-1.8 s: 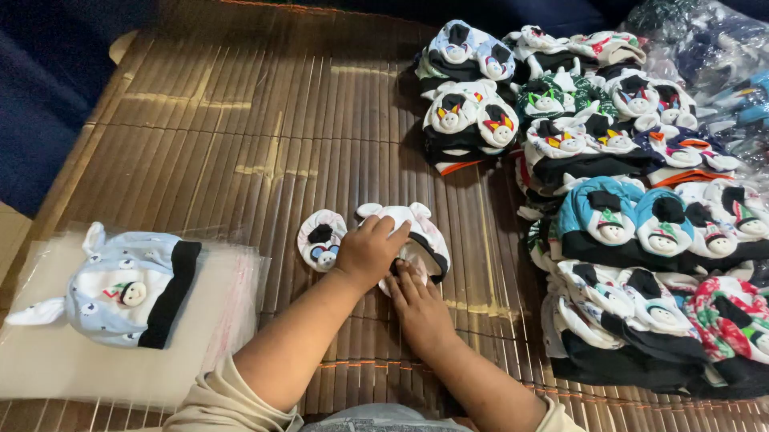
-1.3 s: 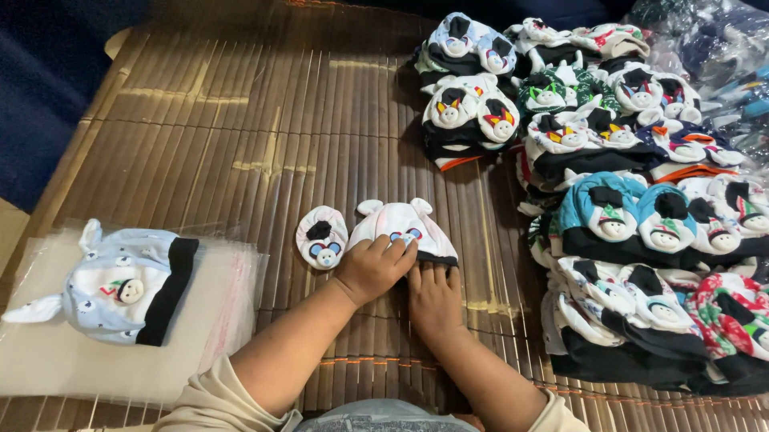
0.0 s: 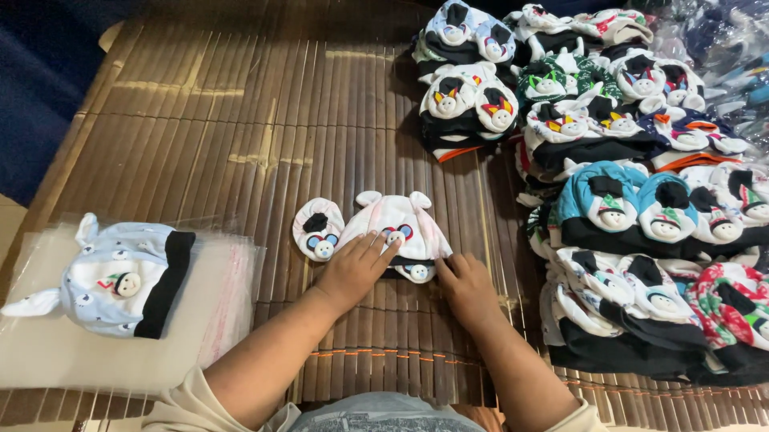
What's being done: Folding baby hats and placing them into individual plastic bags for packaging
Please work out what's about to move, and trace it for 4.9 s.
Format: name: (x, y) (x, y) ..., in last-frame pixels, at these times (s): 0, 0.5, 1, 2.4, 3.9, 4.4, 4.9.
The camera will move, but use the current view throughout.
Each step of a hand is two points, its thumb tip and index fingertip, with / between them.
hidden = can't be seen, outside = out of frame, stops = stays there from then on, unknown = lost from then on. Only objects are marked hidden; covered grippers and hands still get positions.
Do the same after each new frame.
white baby bootie with mouse face: (318, 228) (318, 228) (319, 224) (443, 232) (370, 268) (375, 267) (377, 269)
left hand: (388, 252)/(401, 237) (373, 257)/(384, 238) (389, 255)/(382, 237) (366, 249)/(366, 240) (361, 247)/(367, 241) (355, 250)/(362, 239) (361, 246)/(367, 244)
right hand: (437, 269)/(435, 260) (430, 277)/(426, 260) (319, 261)/(317, 225) (450, 254)/(459, 225) (353, 280)/(365, 256) (408, 264)/(407, 253) (426, 262)/(426, 252)

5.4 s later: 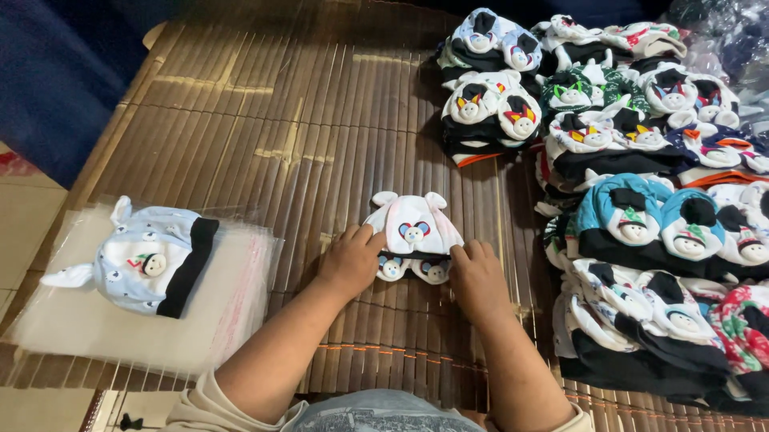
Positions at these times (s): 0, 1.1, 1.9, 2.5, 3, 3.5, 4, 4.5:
white and pink baby hat with ears: (412, 226) (408, 232) (412, 232) (405, 233) (390, 235) (400, 231) (413, 232) (412, 228)
left hand: (373, 249)/(378, 244) (383, 238)/(381, 224) (412, 243)/(404, 204) (421, 257)/(417, 222) (422, 254)/(415, 228) (426, 253)/(414, 231) (424, 245)/(419, 215) (408, 242)/(407, 207)
right hand: (455, 269)/(455, 259) (437, 248)/(438, 233) (441, 214)/(448, 206) (438, 198)/(444, 193) (391, 207)/(397, 198) (418, 191)/(423, 189) (442, 207)/(447, 200) (417, 235)/(422, 214)

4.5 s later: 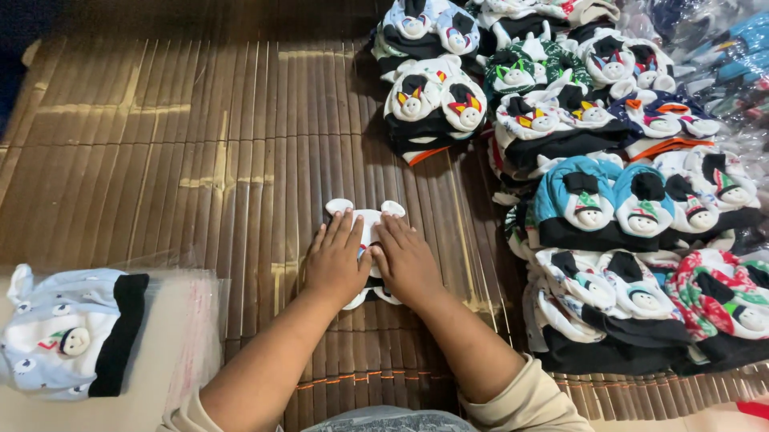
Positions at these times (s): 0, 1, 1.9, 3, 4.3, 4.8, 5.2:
white and pink baby hat with ears: (367, 242) (365, 247) (358, 257) (358, 257) (366, 245) (410, 252) (410, 252)
white baby bootie with mouse face: (353, 300) (353, 300) (353, 300) hidden (351, 294) (406, 299) (405, 301)
white baby bootie with mouse face: (389, 296) (389, 296) (389, 296) (389, 296) (397, 288) (449, 281) (447, 285)
clear plastic bag: hidden hidden (159, 360) (218, 349) (251, 238) (290, 255) (288, 255)
left hand: (367, 253)/(360, 217) (322, 265)/(306, 259) (172, 348)/(162, 337) (158, 329)/(133, 309) (293, 256)/(267, 236) (329, 275)/(328, 247) (361, 301)/(393, 272)
right hand: (374, 247)/(376, 224) (410, 254)/(419, 247) (245, 327)/(243, 318) (290, 286)/(275, 290) (405, 264)/(424, 255) (447, 250)/(457, 231) (433, 260)/(457, 237)

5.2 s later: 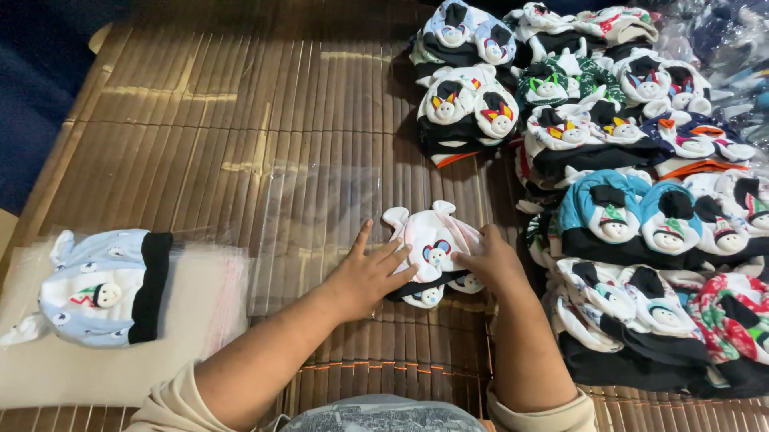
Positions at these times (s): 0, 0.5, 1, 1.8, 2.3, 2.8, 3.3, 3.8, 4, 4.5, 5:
white and pink baby hat with ears: (433, 247) (430, 240) (416, 236) (412, 245) (467, 233) (465, 249) (407, 304) (404, 303) (411, 285) (415, 282) (413, 268)
white baby bootie with mouse face: (467, 283) (443, 288) hidden hidden hidden hidden hidden hidden hidden hidden hidden
clear plastic bag: (317, 238) (317, 238) (317, 238) (308, 246) (341, 209) (340, 197) (338, 197) (341, 194) (344, 197) (351, 201) (344, 205)
left hand: (380, 291)/(414, 265) (423, 278)/(430, 255) (421, 270)/(416, 250) (280, 334)/(283, 297) (334, 275)/(334, 260) (361, 262)/(355, 239) (351, 252)/(355, 233) (369, 254)/(367, 224) (370, 261)/(369, 225) (373, 257)/(389, 231) (380, 263)/(387, 229)
right hand: (454, 258)/(479, 238) (454, 261)/(465, 229) (421, 291)/(420, 246) (432, 278)/(423, 255) (482, 258)/(483, 237) (487, 278)/(489, 254) (446, 324)/(429, 300) (444, 324)/(426, 298) (442, 309)/(429, 283) (442, 301)/(433, 276) (438, 291)/(438, 260)

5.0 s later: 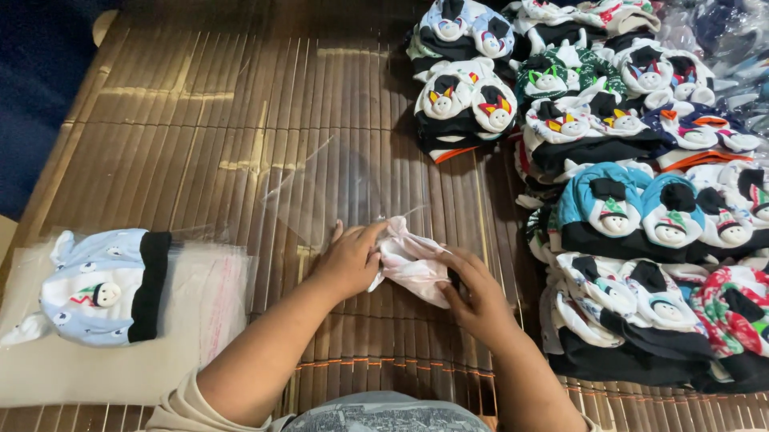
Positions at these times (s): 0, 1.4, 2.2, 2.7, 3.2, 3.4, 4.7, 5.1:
white and pink baby hat with ears: (411, 262) (402, 228) (386, 210) (394, 218) (392, 219) (388, 207) (387, 204) (383, 197)
clear plastic bag: (341, 200) (369, 202) (380, 213) stops
left hand: (378, 257)/(385, 224) (413, 272)/(439, 239) (432, 286)/(454, 250) (429, 291)/(455, 259) (426, 297)/(451, 273) (426, 293)/(449, 271) (385, 280)/(357, 255) (375, 282)/(359, 250)
right hand: (437, 284)/(435, 253) (418, 286)/(429, 255) (398, 257)/(429, 228) (416, 294)/(416, 275) (401, 290)/(399, 260) (394, 280)/(392, 248) (391, 263)/(385, 227) (387, 254)/(380, 221)

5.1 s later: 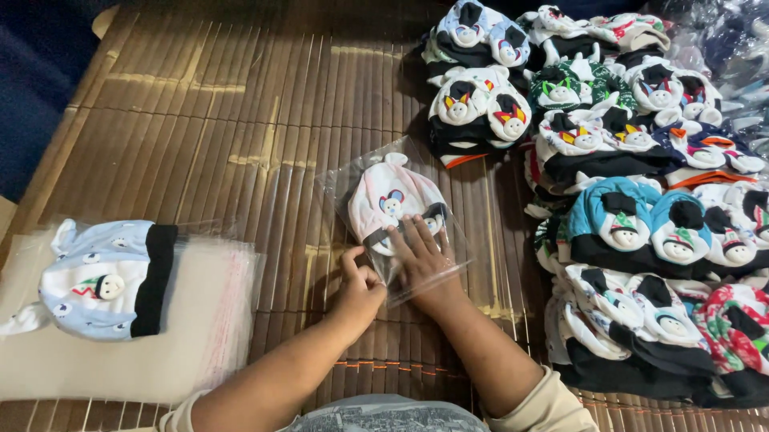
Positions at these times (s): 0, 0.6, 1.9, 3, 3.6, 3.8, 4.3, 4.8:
white baby bootie with mouse face: (384, 245) (382, 238) (375, 231) (365, 234) (366, 243) (366, 246) hidden hidden
white baby bootie with mouse face: (430, 222) (426, 220) (421, 225) (409, 236) (410, 250) (410, 253) hidden hidden
clear plastic bag: (393, 221) (393, 218) (397, 223) (388, 231) (390, 240) (388, 243) stops
left hand: (378, 286)/(363, 253) (372, 283)/(360, 249) (366, 281)/(365, 242) (340, 218)/(337, 224) (340, 226)/(336, 229) (345, 218)/(335, 206) (390, 217)/(393, 181) (389, 221)/(391, 185)
right hand: (394, 259)/(389, 225) (389, 260)/(395, 230) (381, 266)/(373, 262) (440, 234)/(439, 237) (446, 252)/(446, 253) (448, 241)/(454, 241) (397, 221)/(403, 191) (395, 224)/(398, 193)

